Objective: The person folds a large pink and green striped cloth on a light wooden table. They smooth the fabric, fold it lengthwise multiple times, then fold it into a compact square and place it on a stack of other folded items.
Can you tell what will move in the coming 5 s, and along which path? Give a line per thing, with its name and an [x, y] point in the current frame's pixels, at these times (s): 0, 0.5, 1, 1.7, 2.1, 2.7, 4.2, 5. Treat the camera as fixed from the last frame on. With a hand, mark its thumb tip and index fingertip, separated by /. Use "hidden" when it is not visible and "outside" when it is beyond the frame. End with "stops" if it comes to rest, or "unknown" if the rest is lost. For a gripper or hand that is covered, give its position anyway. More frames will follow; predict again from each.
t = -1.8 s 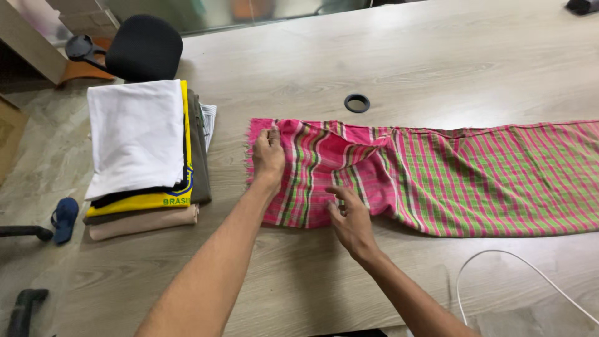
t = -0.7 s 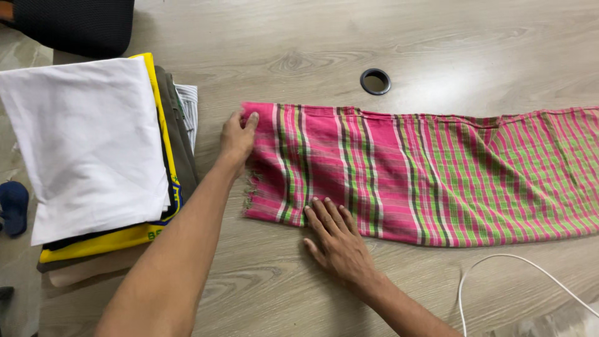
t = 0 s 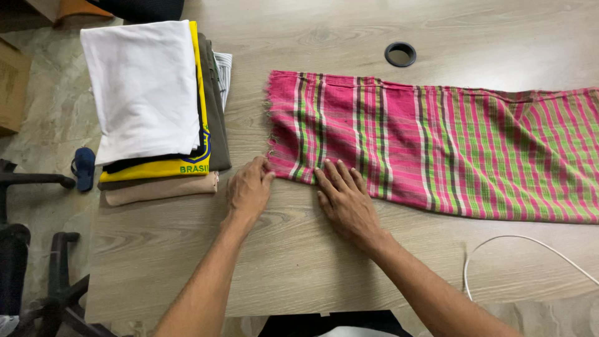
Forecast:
pink and green striped cloth: [449, 150] [487, 159] [492, 173] [522, 169] [540, 154] [561, 157] outside outside
left hand: [271, 172]/[266, 165] [282, 209]/[269, 197] [310, 239]/[292, 201] [370, 204]/[360, 175] [375, 205]/[356, 174] [462, 151]/[445, 127] outside outside
right hand: [319, 193]/[318, 168] [331, 228]/[332, 193] [323, 252]/[331, 216] [380, 206]/[388, 174] [469, 181]/[480, 148] [488, 168]/[494, 138] outside outside

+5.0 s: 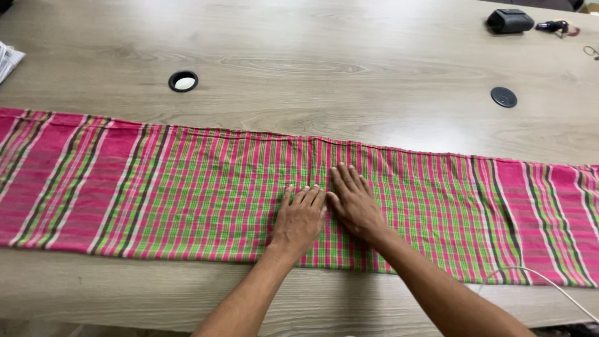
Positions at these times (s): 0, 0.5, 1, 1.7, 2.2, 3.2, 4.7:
pink and green striped cloth: [304, 198] [371, 205] [376, 210] [384, 209] [382, 211] [379, 212] [476, 234]
left hand: [325, 210]/[321, 190] [353, 197]/[340, 174] [456, 214]/[444, 184] [455, 216]/[447, 185] [453, 215]/[444, 186] [457, 214]/[442, 186] outside
right hand: [334, 193]/[339, 167] [532, 181]/[551, 166] [581, 187]/[594, 172] [577, 183]/[594, 169] [560, 180]/[566, 159] outside outside

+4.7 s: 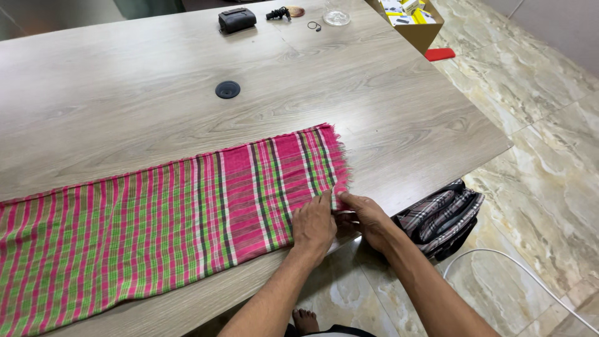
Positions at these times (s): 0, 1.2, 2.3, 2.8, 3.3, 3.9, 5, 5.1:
pink and green striped cloth: [173, 225] [125, 229] outside outside outside outside outside outside
left hand: [328, 213]/[326, 191] [330, 198]/[331, 206] [7, 301]/[45, 281] outside/[2, 307] outside [51, 253]/[26, 233] [66, 251]/[40, 231] [66, 252]/[41, 232]
right hand: [341, 194]/[339, 205] [314, 120]/[316, 124] [64, 145]/[70, 152] [29, 160]/[29, 166] [67, 182]/[77, 168] [163, 181]/[190, 155] [160, 189]/[182, 161] [160, 191]/[183, 163]

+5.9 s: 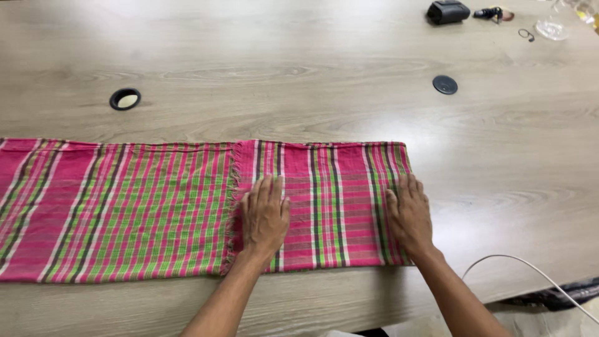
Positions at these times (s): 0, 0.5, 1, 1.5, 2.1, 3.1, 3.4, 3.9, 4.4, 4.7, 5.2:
pink and green striped cloth: [211, 210] [226, 200] [241, 200] [247, 200] [247, 197] [269, 166] [269, 166] [269, 166] [28, 228] outside outside
left hand: [288, 200]/[277, 177] [287, 160]/[278, 140] [308, 156]/[296, 138] [306, 155]/[295, 134] [331, 207]/[319, 178] [29, 309]/[0, 308] outside outside outside outside outside
right hand: [389, 194]/[407, 177] [358, 159]/[373, 137] [393, 141]/[411, 124] [413, 152]/[434, 141] [408, 205]/[424, 182] [145, 276]/[145, 242] [32, 309]/[36, 275] outside outside outside outside

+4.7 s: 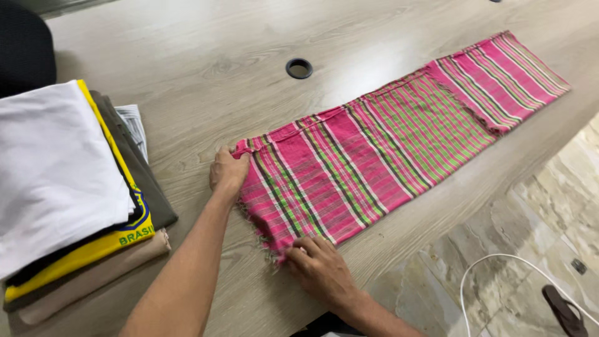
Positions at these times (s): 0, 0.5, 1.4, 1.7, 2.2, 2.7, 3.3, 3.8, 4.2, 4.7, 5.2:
pink and green striped cloth: [407, 139] [404, 142] [439, 106] [437, 104] [443, 100] [462, 91] [449, 89] [445, 95] [469, 88] [475, 83] [469, 87]
left hand: [248, 154]/[234, 152] [268, 121]/[268, 124] [404, 67]/[391, 63] [391, 79]/[382, 69] [393, 67]/[388, 64] [383, 96]/[364, 79] [358, 111]/[334, 93] [419, 111]/[402, 92] [433, 117]/[415, 99] [443, 111]/[423, 96] [407, 136]/[384, 126]
right hand: [288, 262]/[289, 249] [354, 210]/[350, 205] [462, 140]/[457, 140] [465, 132]/[457, 139] [475, 129]/[466, 132] [432, 123]/[438, 105] [418, 135]/[427, 111] [431, 110]/[435, 88] [439, 100]/[435, 78] [449, 106]/[442, 82] [452, 121]/[445, 98]

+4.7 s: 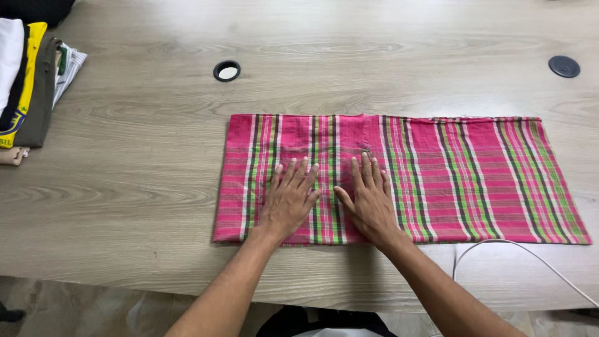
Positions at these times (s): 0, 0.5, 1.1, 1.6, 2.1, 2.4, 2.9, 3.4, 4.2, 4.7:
pink and green striped cloth: [388, 180] [366, 181] [326, 174] [352, 182] [360, 179] [360, 173] [345, 167] [341, 164] [347, 168] [339, 166]
left hand: [319, 193]/[314, 165] [255, 199]/[242, 176] [303, 244]/[303, 215] [311, 229]/[308, 222] [302, 206]/[303, 202] [308, 209]/[308, 200] [308, 208]/[309, 199] [316, 214]/[316, 201] [307, 215]/[307, 207] [192, 210]/[206, 214]
right hand: [335, 190]/[356, 159] [326, 210]/[345, 179] [334, 216]/[343, 200] [343, 230]/[342, 219] [357, 195]/[335, 206] [331, 150]/[321, 166] [322, 118]/[333, 123] [333, 111]/[334, 113] [336, 117]/[333, 121] [328, 126]/[328, 125]

